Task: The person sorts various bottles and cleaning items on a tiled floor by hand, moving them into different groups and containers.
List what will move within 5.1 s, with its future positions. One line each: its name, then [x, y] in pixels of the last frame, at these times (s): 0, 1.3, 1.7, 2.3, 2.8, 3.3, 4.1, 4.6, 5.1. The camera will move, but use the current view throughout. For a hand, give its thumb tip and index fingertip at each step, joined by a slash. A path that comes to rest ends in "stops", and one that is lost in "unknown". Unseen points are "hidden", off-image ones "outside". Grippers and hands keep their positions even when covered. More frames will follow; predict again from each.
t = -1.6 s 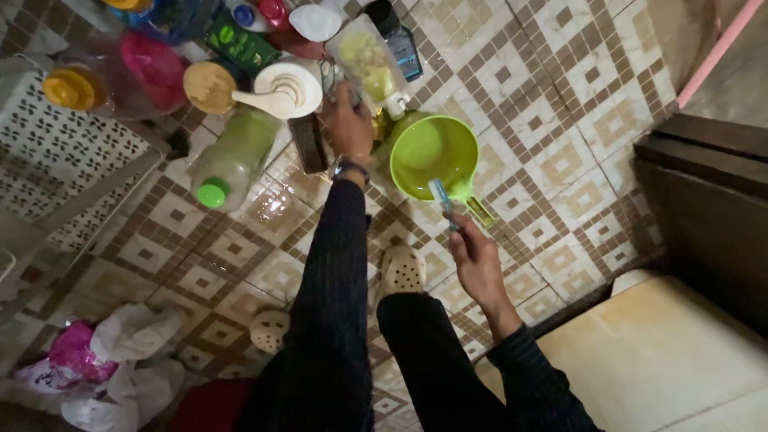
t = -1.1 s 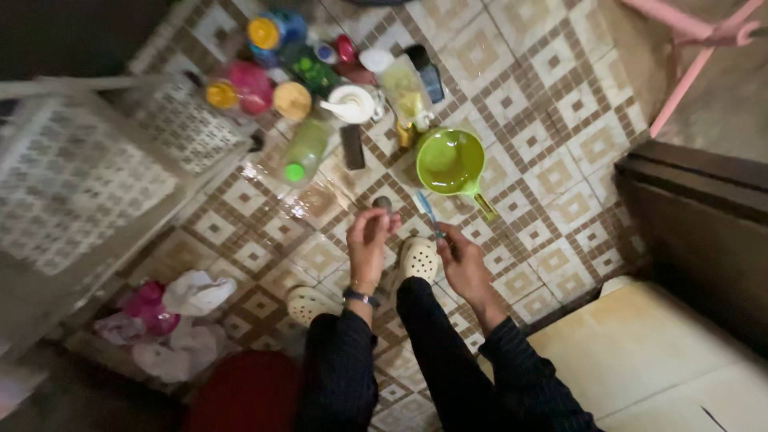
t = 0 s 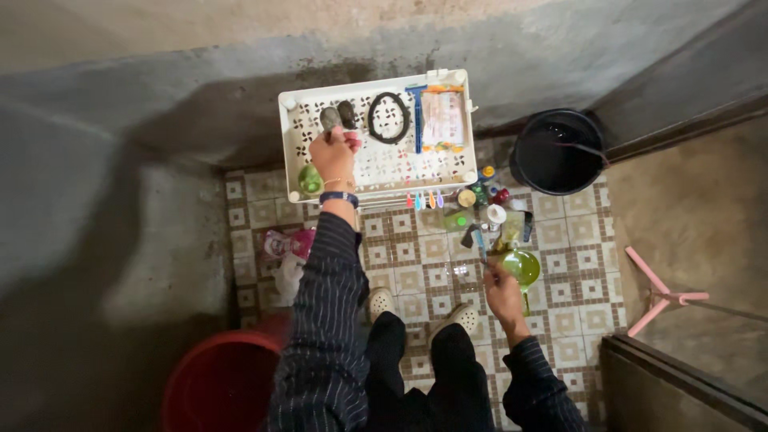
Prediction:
blue toothbrush: [482, 250] [505, 269] [498, 271] [489, 273] stops
clear yellow-green refill pouch: [511, 228] [511, 228] [511, 228] [531, 230] stops
left hand: [339, 126]/[349, 132] [468, 267]/[469, 263] [487, 243]/[491, 234] [483, 240]/[486, 236] [481, 237]/[484, 231] [481, 236]/[484, 229] [496, 247]/[495, 247] [489, 251]/[484, 252] [491, 243]/[493, 232]
right hand: [487, 272]/[487, 261] [488, 280]/[491, 279] [484, 278]/[487, 276] [528, 244]/[522, 239] [505, 233]/[507, 226] [499, 221]/[501, 223] [508, 245]/[509, 244] [506, 236]/[505, 231] [502, 238]/[506, 229]

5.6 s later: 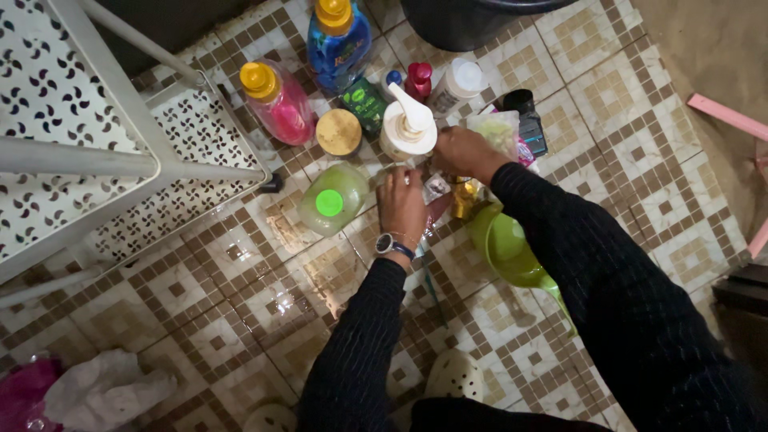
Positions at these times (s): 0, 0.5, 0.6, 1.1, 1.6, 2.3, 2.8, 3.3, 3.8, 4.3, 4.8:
small clear adhesive hook: hidden hidden hidden hidden hidden hidden hidden hidden hidden [492, 216] [431, 205]
left hand: [430, 198]/[418, 175] [411, 185]/[409, 170] [409, 183]/[408, 169] [405, 178]/[403, 166] [418, 183]/[418, 167] [438, 179]/[431, 164] [527, 225]/[531, 220] [506, 223]/[504, 222] [517, 210]/[516, 211] [476, 206]/[473, 203] [426, 214]/[418, 213]
right hand: [438, 161]/[442, 149] [438, 170]/[440, 160] [437, 169]/[438, 160] [453, 145]/[448, 148] [434, 153]/[438, 145] [514, 226]/[518, 226] [526, 239]/[518, 233] [514, 228]/[516, 225] [518, 231]/[523, 216] [496, 224]/[483, 211] [430, 221]/[433, 220]

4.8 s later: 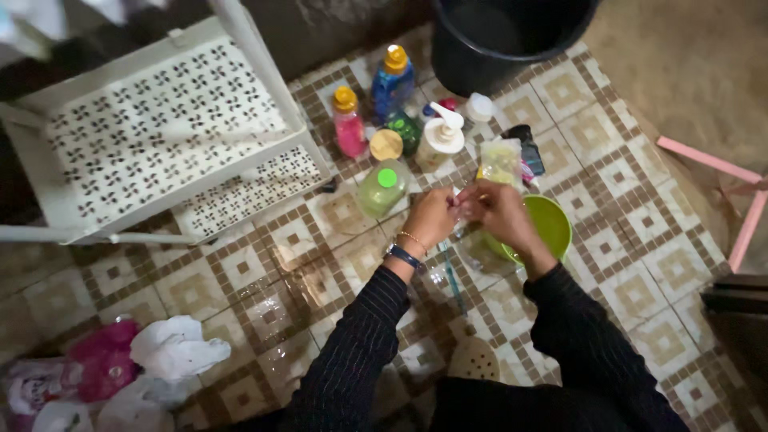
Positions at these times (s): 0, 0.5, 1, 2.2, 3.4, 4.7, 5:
clear bottle with green cap: [384, 187] [384, 187] [384, 187] [384, 187] [384, 187] [375, 223] [395, 249]
small clear adhesive hook: [463, 204] [400, 169] hidden outside outside hidden hidden
small clear adhesive hook: [454, 202] [362, 182] hidden outside outside hidden hidden
left hand: [462, 207]/[454, 208] [427, 236]/[422, 239] unknown
right hand: [466, 211]/[467, 211] [449, 229]/[439, 223] unknown

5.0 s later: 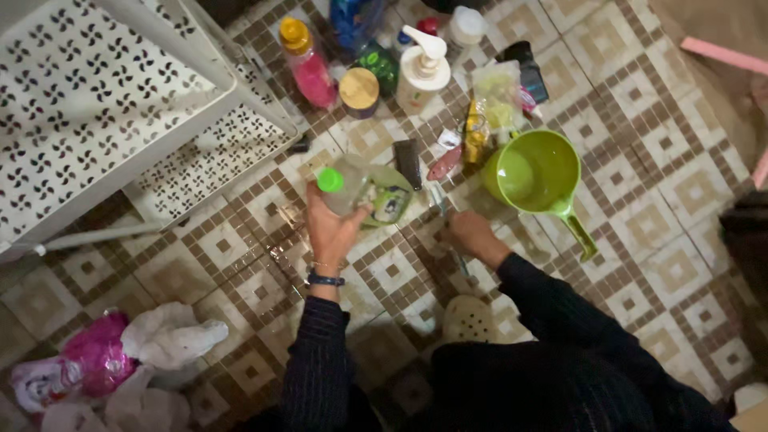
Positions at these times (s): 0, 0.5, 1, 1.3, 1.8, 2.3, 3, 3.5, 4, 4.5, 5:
blue toothbrush: [449, 228] [536, 183] [469, 190] [469, 196] [452, 197] [437, 205] [402, 224] [534, 165] [427, 207] [425, 202] [414, 210]
clear bottle with green cap: [364, 191] [440, 182] [433, 180] [431, 186] [424, 188] [416, 188] [412, 169] [422, 181] [425, 176] stops
left hand: [371, 204]/[333, 178] [446, 202]/[413, 169] [439, 199]/[421, 150] [433, 205]/[426, 157] [426, 208]/[425, 155] [420, 204]/[418, 153] [422, 185]/[401, 141] [420, 195]/[387, 156] [427, 194]/[395, 152] [423, 193]/[401, 143] [422, 167]/[416, 145]
right hand: [444, 230]/[453, 228] [538, 182]/[537, 178] [483, 193]/[457, 152] [479, 194]/[451, 155] [465, 194]/[453, 160] [466, 185]/[441, 157] [452, 206]/[427, 171] [531, 181]/[530, 163] [449, 217]/[429, 165] [467, 204]/[451, 159] [468, 197]/[456, 159]

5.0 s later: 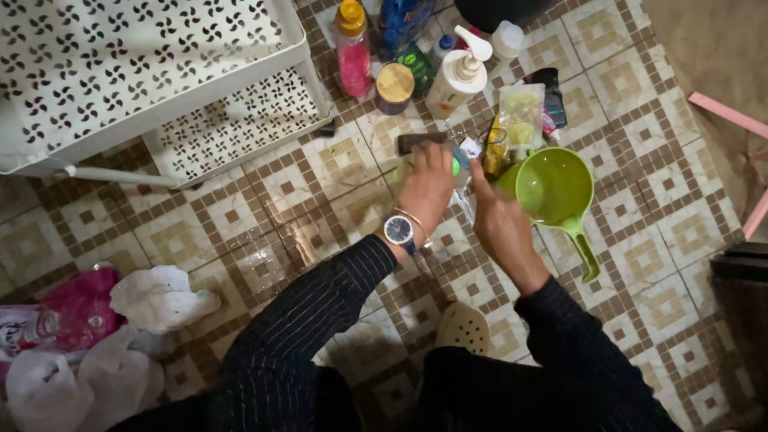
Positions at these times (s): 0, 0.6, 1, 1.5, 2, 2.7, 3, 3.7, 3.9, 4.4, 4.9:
blue toothbrush: [468, 168] [478, 155] [477, 173] [467, 177] [474, 165] [477, 159] [454, 168] [452, 157] [443, 171] [452, 167] [451, 163]
clear bottle with green cap: [439, 170] [450, 165] [453, 167] [451, 167] [451, 160] [430, 170] [428, 165] [420, 165] [415, 166] [414, 170] [409, 168]
left hand: [439, 166]/[436, 144] [435, 163]/[433, 143] [434, 165]/[433, 139] [433, 165]/[435, 137] [435, 185]/[435, 136] [426, 189]/[437, 129] [440, 196]/[409, 133] [413, 194]/[409, 122] [419, 200]/[394, 150] [409, 198]/[412, 139] [404, 185]/[402, 134]
right hand: [483, 198]/[475, 159] [489, 200]/[485, 156] [488, 201]/[483, 159] [478, 208]/[475, 165] [482, 208]/[481, 163] [487, 193]/[479, 155] [465, 200]/[456, 155] [461, 178]/[453, 142] [458, 206]/[454, 164] [465, 198]/[459, 162] [463, 193]/[453, 155]

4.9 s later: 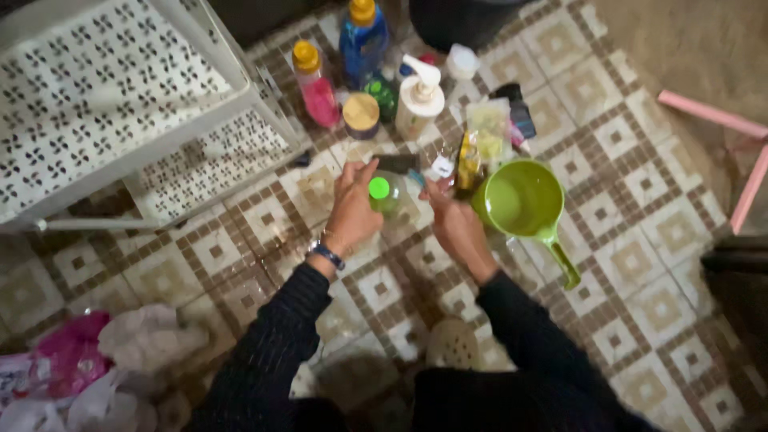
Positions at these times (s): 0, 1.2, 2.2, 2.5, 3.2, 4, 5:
blue toothbrush: [422, 185] [434, 188] [381, 195] [387, 217] [397, 219] [407, 186] [375, 212]
clear bottle with green cap: [384, 192] [378, 195] [368, 198] [370, 196] [367, 189] [370, 200] [367, 206]
left hand: [380, 209]/[375, 160] [383, 190]/[366, 172] [345, 209]/[329, 187] [340, 205]/[324, 186] [339, 195]/[323, 183] [353, 198]/[333, 175] [349, 214]/[326, 178]
right hand: [437, 214]/[423, 177] [435, 217]/[433, 181] [402, 228]/[387, 186] [405, 246]/[393, 203] [405, 249]/[402, 208] [414, 223]/[407, 180] [398, 249]/[388, 204]

